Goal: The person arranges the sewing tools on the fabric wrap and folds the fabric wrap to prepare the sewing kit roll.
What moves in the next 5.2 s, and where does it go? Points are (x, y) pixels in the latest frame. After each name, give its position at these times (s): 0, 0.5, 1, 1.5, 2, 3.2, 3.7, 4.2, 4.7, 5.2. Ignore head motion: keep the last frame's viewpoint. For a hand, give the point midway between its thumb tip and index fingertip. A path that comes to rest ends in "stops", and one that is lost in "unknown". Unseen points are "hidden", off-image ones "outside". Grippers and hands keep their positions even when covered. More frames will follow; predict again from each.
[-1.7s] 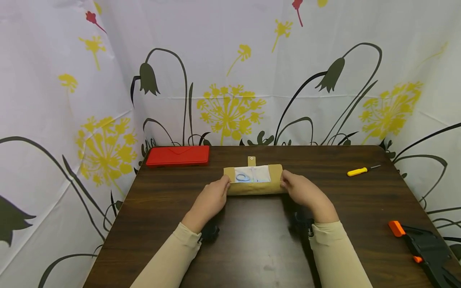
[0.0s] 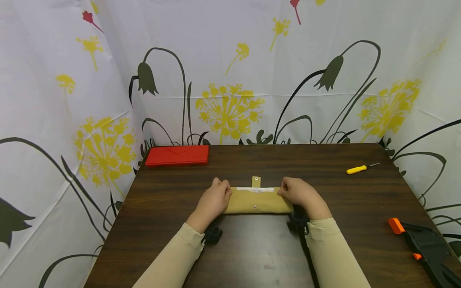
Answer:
tan fabric sewing kit wrap: (257, 201) (257, 201) (257, 201) (257, 201) (254, 196) (251, 193) stops
left hand: (222, 191) (239, 200) (241, 202) (243, 201) (242, 200) (238, 201) (236, 203) (237, 203) (236, 203) (236, 200)
right hand: (271, 192) (269, 190) (252, 190) (248, 189) (249, 184) (246, 192) (245, 193) (245, 196) (245, 199) (243, 195)

